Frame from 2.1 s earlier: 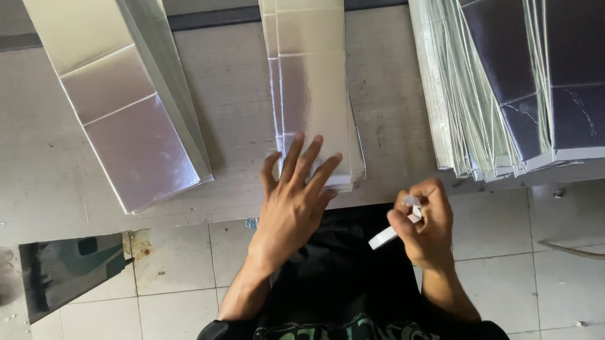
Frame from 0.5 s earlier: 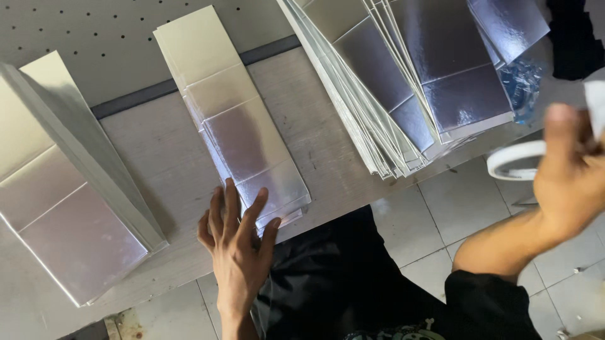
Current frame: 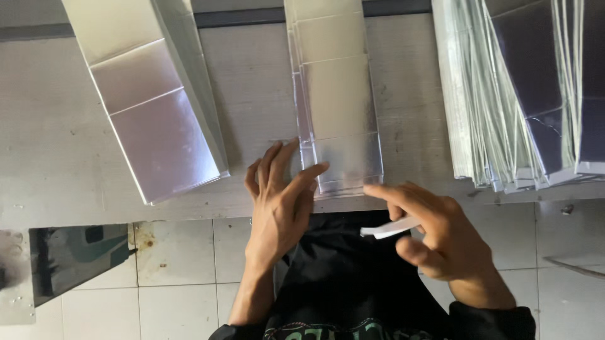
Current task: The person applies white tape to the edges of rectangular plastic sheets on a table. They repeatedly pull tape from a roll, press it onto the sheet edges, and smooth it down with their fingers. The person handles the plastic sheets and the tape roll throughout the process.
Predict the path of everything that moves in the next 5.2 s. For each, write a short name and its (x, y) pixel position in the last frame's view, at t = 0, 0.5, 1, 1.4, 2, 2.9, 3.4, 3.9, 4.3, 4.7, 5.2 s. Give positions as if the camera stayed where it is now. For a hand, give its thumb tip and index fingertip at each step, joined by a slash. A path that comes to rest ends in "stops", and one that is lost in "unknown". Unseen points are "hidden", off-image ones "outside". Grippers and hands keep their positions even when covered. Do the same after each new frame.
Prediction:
white tape roll: (389, 229) (361, 218) (364, 218) (362, 217) (414, 207) (407, 210) (405, 210) (404, 212) (405, 213) (410, 229) (403, 228)
left hand: (309, 185)/(325, 168) (301, 187)/(320, 167) (302, 189)/(321, 167) (320, 184)/(322, 168) (322, 186)/(322, 171) (325, 186)/(325, 170) (323, 179)/(322, 169) (376, 171)/(381, 131) (380, 171)/(378, 130) (385, 191)/(384, 144) (374, 201)/(387, 167)
right hand: (403, 245)/(375, 196) (335, 186)/(342, 193) (336, 181)/(342, 187) (336, 181)/(342, 185) (383, 186)/(397, 179) (376, 176)/(404, 187) (375, 174)/(402, 187) (393, 175)/(395, 182) (389, 184)/(396, 190) (411, 206)/(420, 211) (398, 195)/(411, 195)

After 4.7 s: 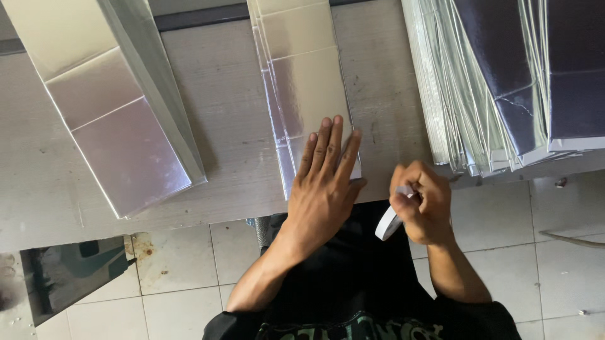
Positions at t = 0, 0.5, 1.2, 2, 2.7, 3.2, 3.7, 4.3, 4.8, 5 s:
white tape roll: (391, 219) (385, 218) (433, 242) outside (337, 208) (341, 223) (341, 222) (334, 215) (374, 203) (390, 198)
creased silver sheet: (306, 61) (303, 60) (331, 68) (556, 51) stops
left hand: (364, 183)/(358, 134) (352, 194)/(361, 158) (352, 211)/(341, 190) (323, 181)/(321, 167) (279, 196)/(294, 170) (280, 195)/(300, 181) (285, 194)/(299, 181) (299, 194)/(303, 183) stops
right hand: (390, 195)/(401, 199) (377, 185)/(390, 184) (453, 207)/(479, 218) outside (322, 202)/(327, 211) (309, 190)/(317, 200) (306, 189)/(315, 199) (306, 186)/(320, 197) (335, 195)/(348, 182) (359, 184)/(372, 171)

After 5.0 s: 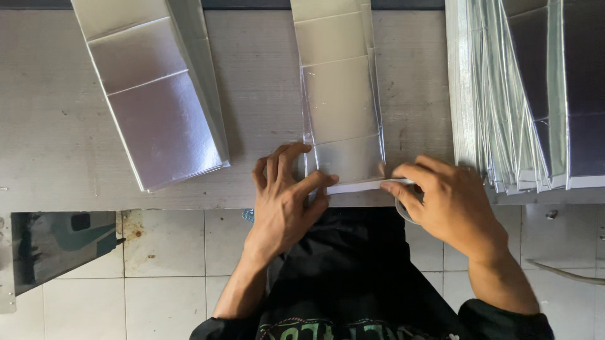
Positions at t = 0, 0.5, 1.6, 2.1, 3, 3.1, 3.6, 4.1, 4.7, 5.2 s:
white tape roll: (412, 205) (409, 206) (407, 208) (388, 214) (387, 212) (385, 212) (411, 239) (394, 228) (583, 275) outside
creased silver sheet: (338, 72) (338, 72) (341, 67) (329, 71) (327, 70) (326, 69) (330, 64) (332, 57) (492, 45) outside
left hand: (324, 192)/(331, 180) (322, 192)/(330, 183) (337, 187)/(324, 183) (349, 179)/(369, 145) (367, 177)/(369, 136) (368, 174)/(369, 135) (360, 192)/(373, 152) (379, 191)/(379, 178) (358, 191)/(354, 172) (363, 187)/(359, 162)
right hand: (382, 187)/(396, 176) (380, 185)/(397, 185) (376, 182)/(397, 186) (376, 176)/(374, 190) (378, 175)/(380, 192) (373, 192)/(385, 208) (394, 221)/(416, 226) (391, 205)/(414, 214) outside outside

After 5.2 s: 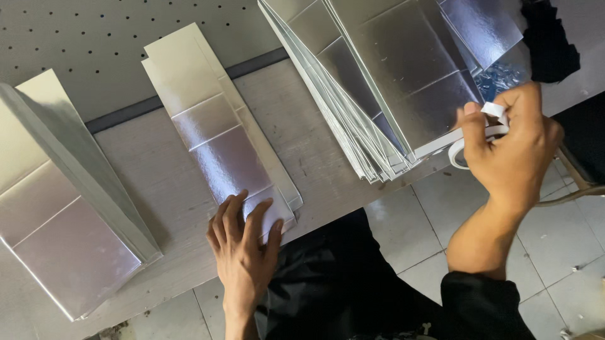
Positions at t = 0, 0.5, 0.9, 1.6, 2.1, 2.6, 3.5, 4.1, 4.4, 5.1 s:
white tape roll: (477, 149) (453, 211) (289, 259) (278, 264) (279, 265) (280, 263) (307, 242) (324, 229) stops
creased silver sheet: (406, 42) (398, 80) stops
left hand: (280, 224)/(268, 205) (259, 237)/(253, 218) (233, 247)/(240, 236) (250, 261)/(239, 231) (233, 262)/(241, 230) (234, 255)/(240, 232) (245, 251)/(247, 238) (240, 250)/(244, 233) (240, 249)/(244, 233) (275, 231)/(248, 235)
right hand: (473, 104)/(500, 114) (449, 246)/(459, 166) (274, 249)/(275, 250) (245, 243)/(256, 247) (247, 245)/(257, 247) (249, 242)/(258, 246) (281, 237)/(292, 223) (293, 219)/(315, 216) stops

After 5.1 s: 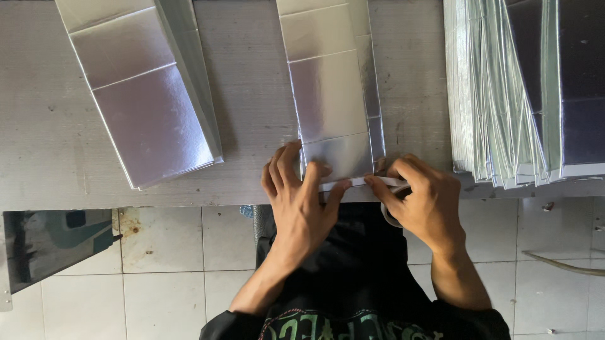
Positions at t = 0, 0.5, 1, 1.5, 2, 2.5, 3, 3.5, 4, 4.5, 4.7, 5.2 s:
white tape roll: (398, 207) (397, 206) (374, 210) (376, 210) (374, 261) (379, 230) (455, 245) outside (565, 265) (360, 202) (369, 196) (372, 206)
creased silver sheet: (324, 69) (324, 66) (310, 65) (309, 66) (306, 67) (308, 55) (369, 67) outside (581, 67) stops
left hand: (350, 184)/(323, 176) (316, 189)/(319, 187) (336, 180)/(361, 151) (340, 175)/(356, 135) (341, 177)/(354, 139) (338, 187)/(339, 162) (354, 200)/(346, 170) (354, 186)/(352, 147) (332, 184)/(342, 159) (293, 177)/(314, 157) (306, 178)/(326, 153) (315, 187)/(316, 154)
right hand: (366, 180)/(393, 186) (365, 178)/(393, 187) (361, 179)/(362, 184) (357, 185)/(359, 185) (356, 261)/(373, 257) (365, 217)/(392, 204) (474, 224)/(522, 230) outside (588, 268)/outside (345, 198)/(332, 168) (361, 172)/(363, 174) (375, 169)/(376, 176)

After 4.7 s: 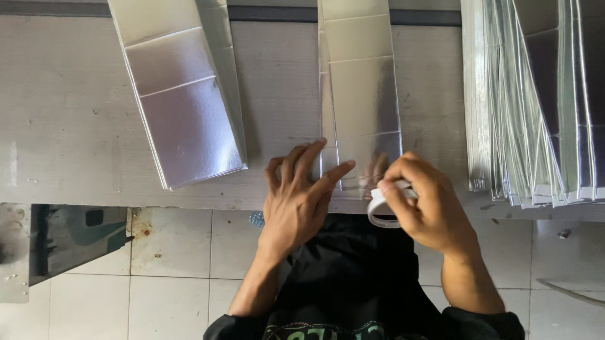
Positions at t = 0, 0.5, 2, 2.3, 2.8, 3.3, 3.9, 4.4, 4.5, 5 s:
white tape roll: (389, 208) (392, 217) (355, 236) (354, 236) (353, 235) (381, 228) (416, 219) stops
creased silver sheet: (362, 68) (351, 70) (353, 82) stops
left hand: (328, 188)/(350, 165) (336, 196)/(341, 165) (310, 190)/(327, 184) (311, 192)/(327, 183) (323, 195)/(328, 184) (323, 196)/(328, 189) (324, 194)/(331, 185) (324, 194)/(332, 185) (324, 195)/(332, 185) (369, 190)/(341, 174)
right hand: (383, 184)/(384, 186) (397, 182)/(397, 189) (333, 192)/(337, 200) (335, 193)/(339, 201) (335, 193)/(340, 201) (353, 209)/(372, 195) (386, 192)/(412, 203) (380, 189)/(412, 204) (380, 189)/(412, 204) (379, 194)/(408, 206)

